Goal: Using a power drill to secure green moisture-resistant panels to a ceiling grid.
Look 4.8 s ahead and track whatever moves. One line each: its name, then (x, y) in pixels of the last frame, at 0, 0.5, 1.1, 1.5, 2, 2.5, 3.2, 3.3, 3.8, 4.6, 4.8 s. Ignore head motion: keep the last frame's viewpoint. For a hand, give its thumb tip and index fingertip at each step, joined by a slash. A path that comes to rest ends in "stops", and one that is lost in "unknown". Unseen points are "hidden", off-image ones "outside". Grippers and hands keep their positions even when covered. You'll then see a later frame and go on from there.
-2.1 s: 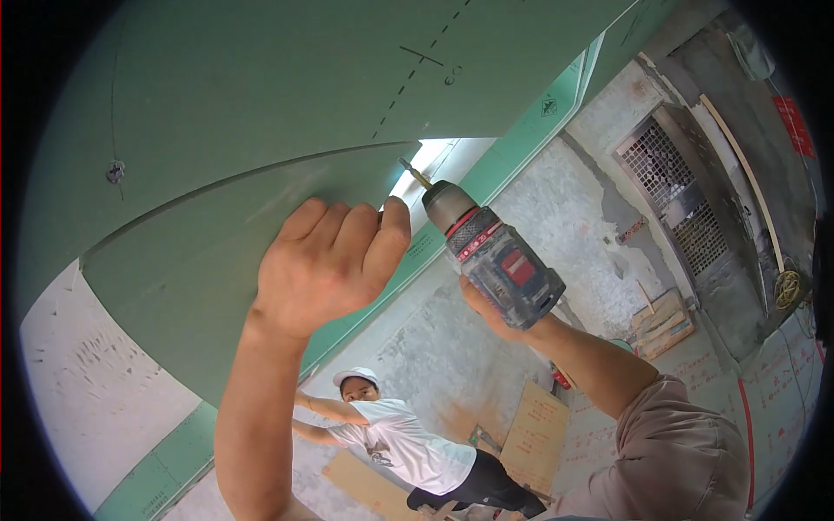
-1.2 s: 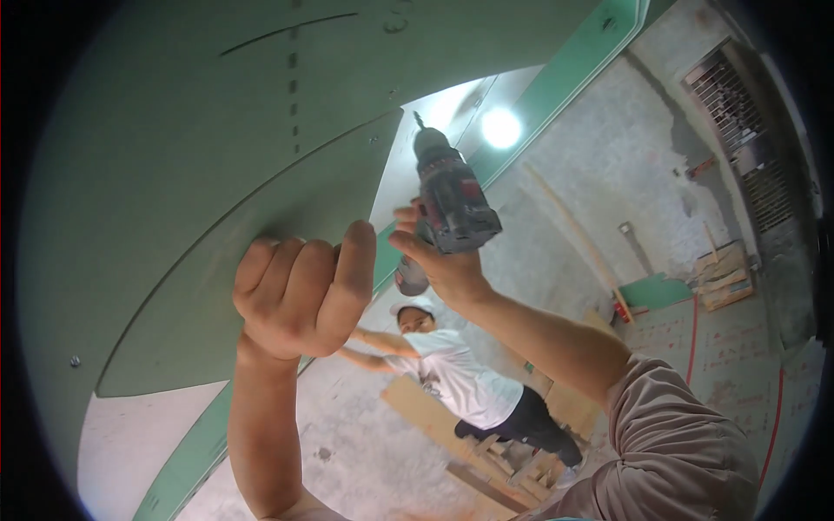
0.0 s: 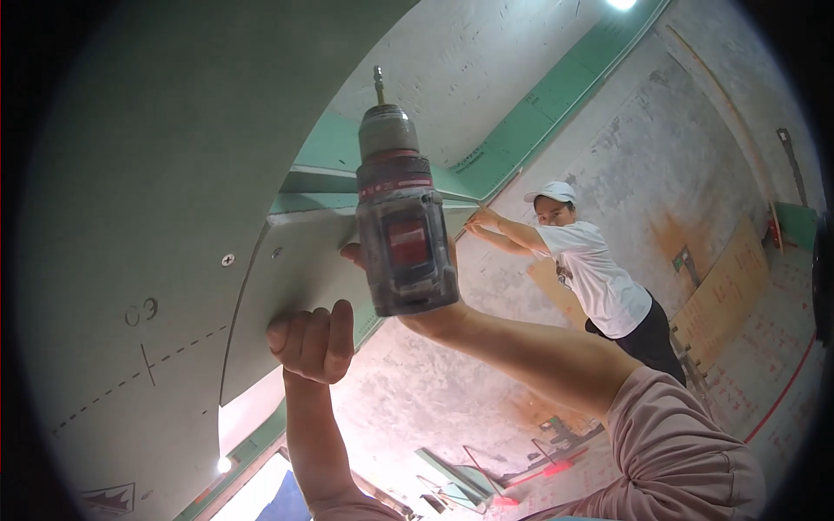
grey and red cordless drill: (403, 224) (392, 219) (371, 232) (368, 230) (469, 250) (399, 206) (425, 366) (429, 361) (431, 361) (455, 360) (459, 365)
green drywall panel: (310, 267) (295, 279) (286, 294) (281, 293) (330, 278) (322, 278) (318, 285) (310, 291) (298, 308) stops
left hand: (337, 311)/(341, 306) (340, 313)/(346, 309) (338, 318)/(342, 314) (311, 335)/(316, 325) (315, 333)/(321, 331) (312, 336)/(322, 331) (321, 332)/(325, 330) (321, 331)/(325, 330) (495, 411)/(503, 422) (386, 277)/(391, 274) (363, 261)/(370, 268)
right hand: (360, 266)/(374, 224) (344, 271)/(356, 230) (343, 266)/(358, 215) (329, 264)/(345, 225) (468, 298)/(478, 273) (415, 268)/(441, 264) (435, 382)/(424, 338) (429, 382)/(420, 334) (429, 369)/(415, 327) (450, 372)/(433, 335) (455, 375)/(439, 334)

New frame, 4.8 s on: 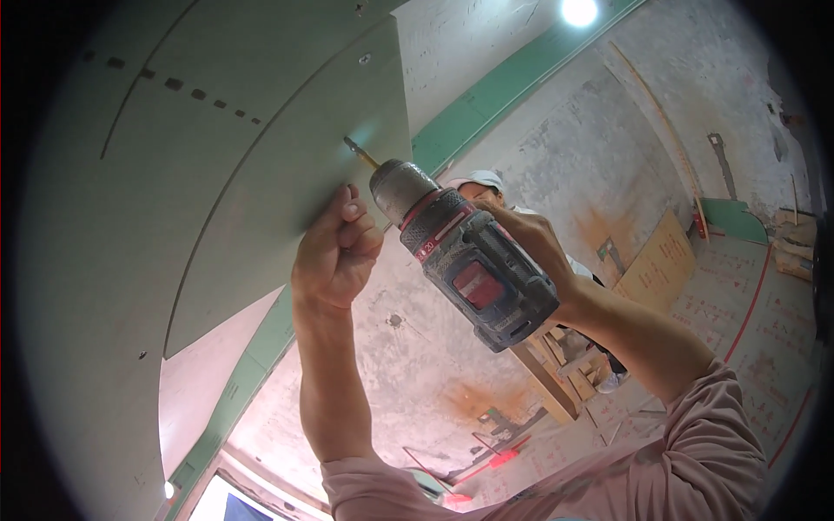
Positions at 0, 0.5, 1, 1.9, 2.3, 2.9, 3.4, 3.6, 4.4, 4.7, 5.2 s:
grey and red cordless drill: (472, 263) (496, 287) (596, 349) (691, 283) (700, 258) (710, 233) (656, 163) (643, 159) (634, 158) stops
green drywall panel: (287, 202) (287, 202) (287, 202) (287, 202) (287, 202) (272, 214) (250, 194) (248, 206) (248, 206) (251, 202) (255, 195)
left hand: (341, 188)/(348, 195) (356, 211)/(364, 231) (525, 350)/(526, 352) (545, 123)/(567, 152) (467, 79)/(518, 95) (336, 159)/(320, 181) (317, 140)/(320, 146) (314, 147)/(310, 145) (312, 141)/(299, 142) unknown
right hand: (465, 279)/(451, 229) (482, 326)/(474, 286) (580, 359)/(574, 352) (649, 297)/(652, 287) (628, 261)/(633, 245) (644, 228)/(657, 189) (590, 175)/(597, 141) (578, 172)/(584, 150) (565, 176)/(572, 173) (563, 176)/(578, 181) (560, 174)/(579, 185)

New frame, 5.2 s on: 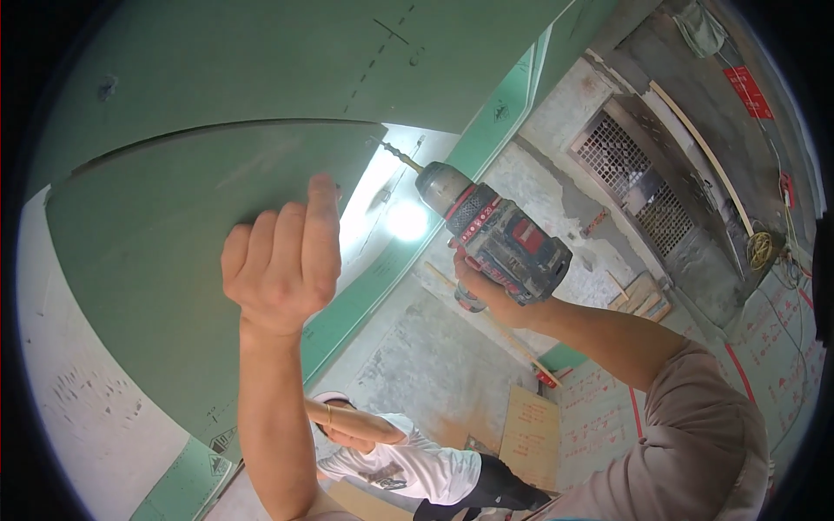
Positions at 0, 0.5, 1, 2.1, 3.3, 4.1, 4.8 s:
grey and red cordless drill: (503, 238) (503, 231) (498, 219) (499, 228) (481, 246) (498, 238) (596, 337)
green drywall panel: (182, 267) (189, 259) (193, 258) (208, 262) stops
left hand: (315, 186)/(313, 181) (311, 181)/(310, 182) (308, 185)/(312, 188) (388, 169)/(401, 188) (385, 159)/(410, 168) (369, 154)/(383, 155) (480, 310)/(491, 303)
right hand: (457, 275)/(471, 281) (460, 274)/(456, 258) (460, 258)/(455, 239) (468, 267)/(458, 246) (453, 254)/(453, 235) (458, 266)/(471, 263) (573, 361)/(571, 347)

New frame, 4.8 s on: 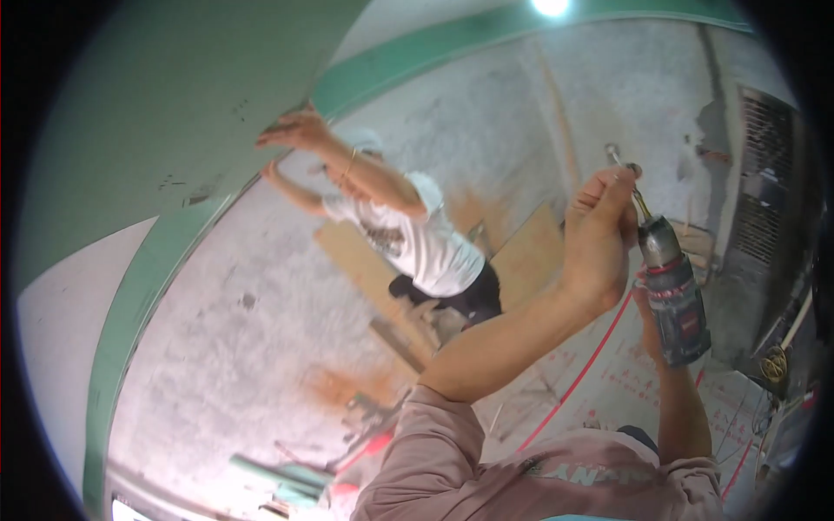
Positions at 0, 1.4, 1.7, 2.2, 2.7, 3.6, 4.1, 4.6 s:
grey and red cordless drill: (674, 297) (699, 262) (675, 262) (559, 247) (569, 236) (438, 206) (409, 206) (326, 217)
green drywall panel: (163, 111) (192, 194) (196, 145) (172, 137) (143, 181) (137, 169) (120, 197) (135, 170)
drywall screw: hidden hidden hidden hidden hidden (381, 148) (328, 137) (262, 129)
left hand: (620, 174)/(635, 175) (129, 216)/(122, 217) (153, 231)/(144, 247) (151, 223)/(139, 243) (149, 239)/(139, 248) (142, 239)/(136, 250) (133, 250)/(129, 259) (131, 236)/(133, 250)
right hand: (638, 291)/(648, 277) (690, 275)/(678, 256) (678, 276)/(674, 257) (531, 262)/(525, 249) (569, 227)/(565, 232) (406, 216)/(404, 208) (375, 223)/(370, 215) (304, 217)/(298, 217)

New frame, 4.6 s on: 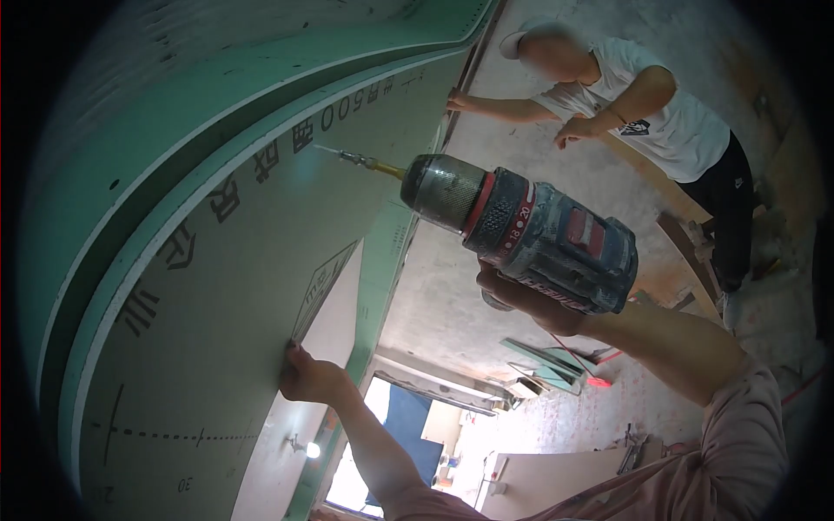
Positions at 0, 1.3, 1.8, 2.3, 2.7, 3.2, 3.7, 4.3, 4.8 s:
grey and red cordless drill: (541, 237) (516, 238) (512, 234) (498, 230) (490, 228) (536, 239) (648, 253) (684, 292) (649, 357)
green drywall panel: (248, 280) (253, 292) (270, 295) (269, 295) (275, 293) (281, 290) (359, 165) stops
left hand: (283, 345)/(297, 345) (296, 347)/(296, 341) (298, 342)/(298, 338) (299, 341)/(295, 335) (298, 340)/(298, 336) (298, 340)/(295, 339) (365, 200)/(318, 151) (397, 190)/(376, 128) (560, 356)/(561, 357)
right hand: (492, 261)/(485, 256) (485, 271)/(452, 262) (461, 282)/(444, 265) (459, 253)/(452, 226) (457, 247)/(448, 219) (520, 234)/(510, 198) (614, 262)/(620, 245) (659, 301)/(662, 286) (640, 370)/(645, 355)

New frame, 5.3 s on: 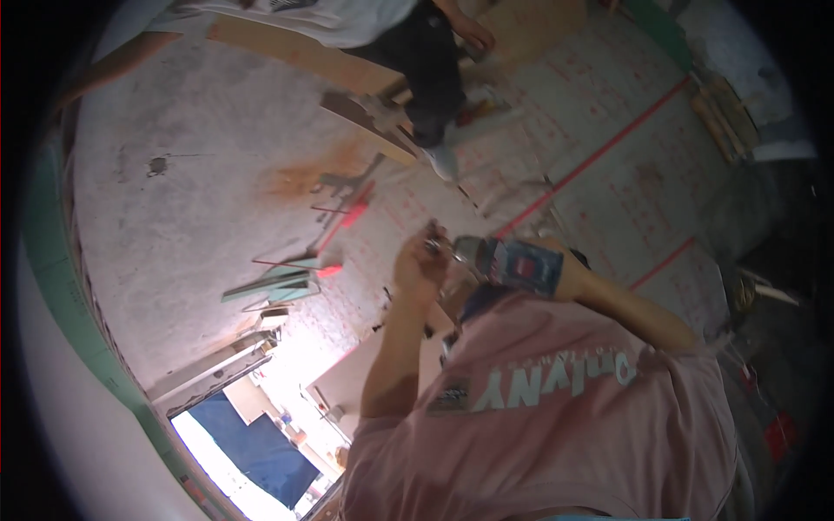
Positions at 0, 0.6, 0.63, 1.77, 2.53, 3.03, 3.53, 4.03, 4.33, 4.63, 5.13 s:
grey and red cordless drill: (516, 264) (398, 278) (399, 278) (335, 214) (129, 46) (120, 38) (113, 42) hidden hidden hidden (121, 57)
drywall screw: hidden (339, 278) (338, 276) (226, 235) hidden hidden hidden hidden hidden hidden hidden
left hand: (420, 236)/(429, 230) (349, 278)/(349, 269) (343, 279)/(344, 268) (236, 220)/(244, 221) unknown
right hand: (513, 285)/(506, 265) (415, 300)/(394, 280) (413, 301)/(391, 282) (337, 247)/(327, 230) (106, 74)/(102, 79) unknown

